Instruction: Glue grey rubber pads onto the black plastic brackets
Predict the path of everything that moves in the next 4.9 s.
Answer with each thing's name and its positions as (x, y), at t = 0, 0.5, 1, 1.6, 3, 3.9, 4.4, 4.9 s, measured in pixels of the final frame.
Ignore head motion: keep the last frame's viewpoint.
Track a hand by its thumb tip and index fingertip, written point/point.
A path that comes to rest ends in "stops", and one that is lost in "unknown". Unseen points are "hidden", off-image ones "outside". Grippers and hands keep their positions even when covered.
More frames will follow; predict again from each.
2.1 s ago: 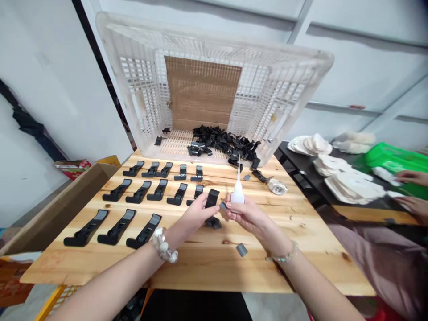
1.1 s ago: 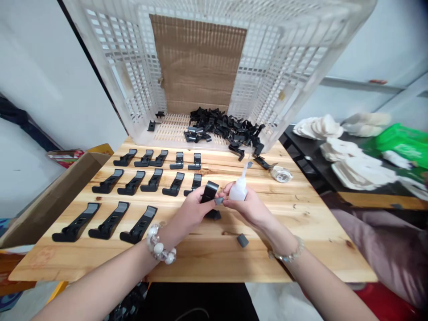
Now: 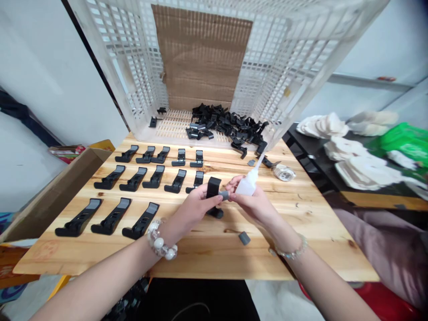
white glue bottle with long nozzle: (247, 185) (241, 190) (246, 185) (243, 187) (250, 176) (278, 177) (277, 180) (275, 181)
black plastic bracket: (213, 193) (219, 197) (219, 200) (219, 203) (211, 198) (211, 203) stops
left hand: (226, 196)/(224, 194) (231, 200)/(230, 201) unknown
right hand: (230, 197)/(233, 185) (228, 201)/(229, 199) (227, 194)/(230, 192) (224, 197)/(230, 193) (250, 172)/(252, 175) (272, 172)/(277, 177) (268, 176)/(274, 179) (265, 178)/(273, 180)

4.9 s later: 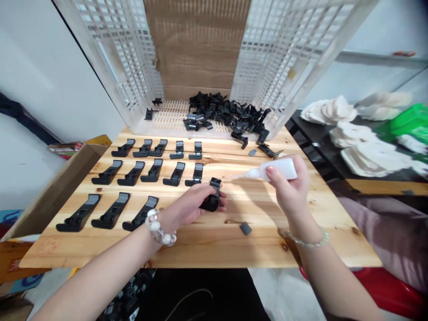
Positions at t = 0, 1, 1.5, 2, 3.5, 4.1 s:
white glue bottle with long nozzle: (277, 170) (277, 171) (278, 170) (288, 167) (255, 172) (247, 179)
black plastic bracket: (212, 196) (212, 196) (214, 196) (215, 193) (222, 195) (221, 196)
grey rubber pad: hidden hidden hidden hidden (234, 178) (226, 185)
left hand: (220, 191)/(223, 191) (220, 192)/(224, 190) (221, 191)/(227, 191) (222, 188)/(226, 186) (231, 195)/(233, 194) (230, 196)/(232, 192)
right hand: (266, 167)/(275, 169) (264, 169)/(274, 170) (267, 169)/(275, 169) (280, 163)/(287, 165) (235, 180)/(238, 175) (228, 184)/(234, 182)

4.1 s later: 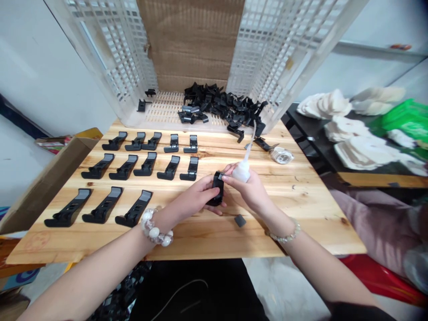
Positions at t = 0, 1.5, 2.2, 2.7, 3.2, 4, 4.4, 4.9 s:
white glue bottle with long nozzle: (242, 171) (239, 171) (238, 170) (241, 166) (240, 169) (239, 169) (238, 170) (233, 176)
black plastic bracket: (216, 189) (218, 192) (218, 194) (216, 192) (213, 194) (212, 197) stops
grey rubber pad: (221, 177) (220, 181) (220, 183) (219, 181) (217, 181) (217, 185) stops
left hand: (225, 189)/(227, 185) (226, 193)/(226, 187) (224, 195)/(226, 188) (223, 192)/(226, 188) (223, 182)/(221, 194) (223, 191)/(222, 198) stops
right hand: (222, 177)/(229, 175) (220, 183)/(227, 176) (220, 186)/(227, 177) (224, 178)/(228, 176) (224, 178)/(227, 178) (223, 179)/(228, 180) (221, 181)/(226, 180) (216, 188)/(222, 182)

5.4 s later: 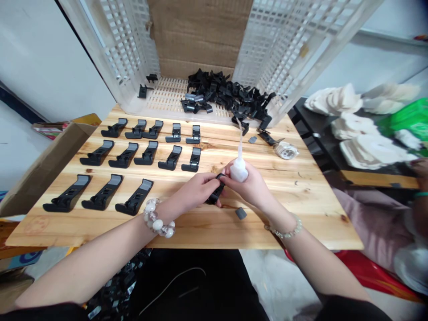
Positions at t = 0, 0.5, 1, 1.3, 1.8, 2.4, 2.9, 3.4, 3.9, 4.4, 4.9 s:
white glue bottle with long nozzle: (239, 169) (239, 169) (248, 159) (247, 159) (248, 157) (247, 157) (246, 157) (246, 157) (246, 157) (235, 167) (235, 169)
black plastic bracket: (215, 190) (216, 189) (213, 185) (212, 185) (212, 185) (211, 185) (210, 182) (211, 183) (211, 184) (213, 189) (213, 191)
grey rubber pad: (219, 177) (220, 177) (217, 172) (216, 171) (217, 172) (214, 171) (212, 169) (211, 169) (211, 171) (216, 175) (216, 177)
left hand: (223, 180)/(226, 190) (223, 180)/(226, 189) (220, 175)/(223, 180) (224, 172)/(221, 177) (225, 173)/(223, 180) (223, 172)/(222, 177) (220, 169)/(219, 174) (217, 169)/(221, 173) (214, 174)/(224, 174) (220, 180)/(225, 181) (221, 183)/(225, 185)
right hand: (221, 178)/(227, 174) (221, 179)/(228, 174) (228, 165)/(233, 168) (231, 163)/(235, 166) (231, 163)/(236, 165) (231, 164)/(236, 166) (230, 164)/(234, 166) (229, 165)/(234, 166) (229, 165)/(233, 166) (217, 178)/(226, 170) (217, 179)/(224, 175)

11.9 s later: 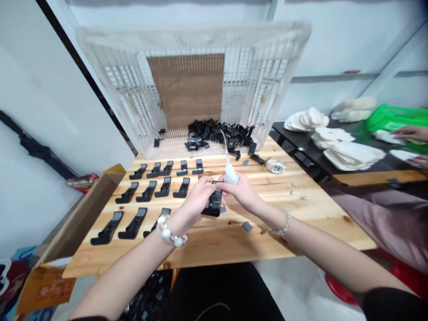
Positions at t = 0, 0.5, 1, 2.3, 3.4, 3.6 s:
white glue bottle with long nozzle: (231, 176) (253, 101) (274, 113) (257, 96) (277, 96) (293, 99)
black plastic bracket: (214, 201) (217, 146) (228, 155) (226, 135) (240, 138) (244, 126)
grey rubber pad: (215, 183) (218, 113) (225, 121) (226, 109) (236, 112) (245, 117)
left hand: (221, 183)/(214, 182) (231, 103)/(218, 112) (231, 116)/(231, 129) (228, 107)/(225, 118) (236, 116)/(235, 118) (241, 124)/(243, 122)
right hand: (214, 184)/(221, 182) (218, 115)/(227, 115) (227, 122)/(234, 125) (225, 111)/(241, 100) (235, 118)/(258, 97) (243, 123)/(271, 96)

